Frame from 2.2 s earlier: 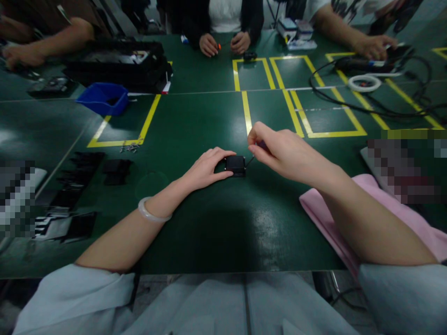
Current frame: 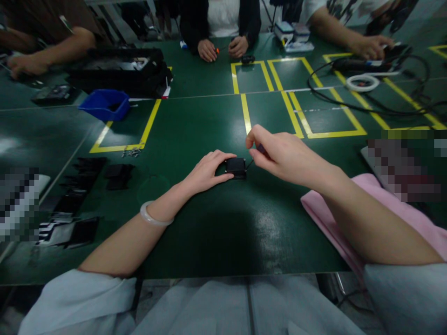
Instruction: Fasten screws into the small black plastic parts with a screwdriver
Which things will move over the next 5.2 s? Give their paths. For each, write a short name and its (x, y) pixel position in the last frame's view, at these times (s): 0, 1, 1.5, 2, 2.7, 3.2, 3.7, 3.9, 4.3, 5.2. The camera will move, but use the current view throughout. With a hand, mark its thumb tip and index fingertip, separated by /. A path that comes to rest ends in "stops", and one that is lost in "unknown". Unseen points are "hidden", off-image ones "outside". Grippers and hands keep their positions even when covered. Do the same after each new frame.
small screwdriver with purple handle: (258, 153) (258, 152) (258, 151) (259, 152) (259, 158) (260, 156) (261, 154) (262, 155) (266, 154) (278, 129)
left hand: (235, 176)/(236, 159) (234, 176)/(236, 158) (234, 175)/(236, 158) (236, 174)/(236, 155) (246, 168)/(244, 164) (246, 164)/(247, 166) (246, 163)/(246, 165) (246, 164)/(246, 165) (247, 165)/(244, 168) (227, 161)/(224, 162)
right hand: (252, 151)/(247, 150) (248, 151)/(251, 151) (251, 151)/(249, 151) (253, 150)/(248, 148) (253, 161)/(251, 162) (253, 160)/(254, 160) (259, 159)/(256, 158) (260, 160)/(257, 159) (262, 160)/(260, 160) (262, 131)/(264, 134)

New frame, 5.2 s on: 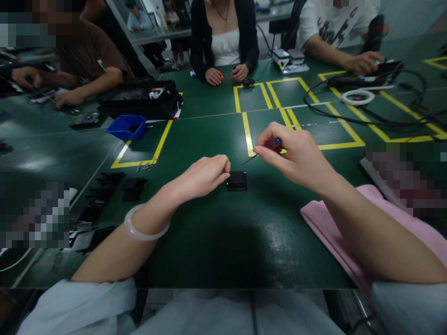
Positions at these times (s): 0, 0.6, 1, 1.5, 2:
small screwdriver with purple handle: (267, 149) (263, 155) (262, 156) (257, 155) (256, 156)
left hand: (228, 174)/(226, 175) (136, 163)/(132, 163) (134, 170)/(130, 168) (130, 176)/(125, 173) unknown

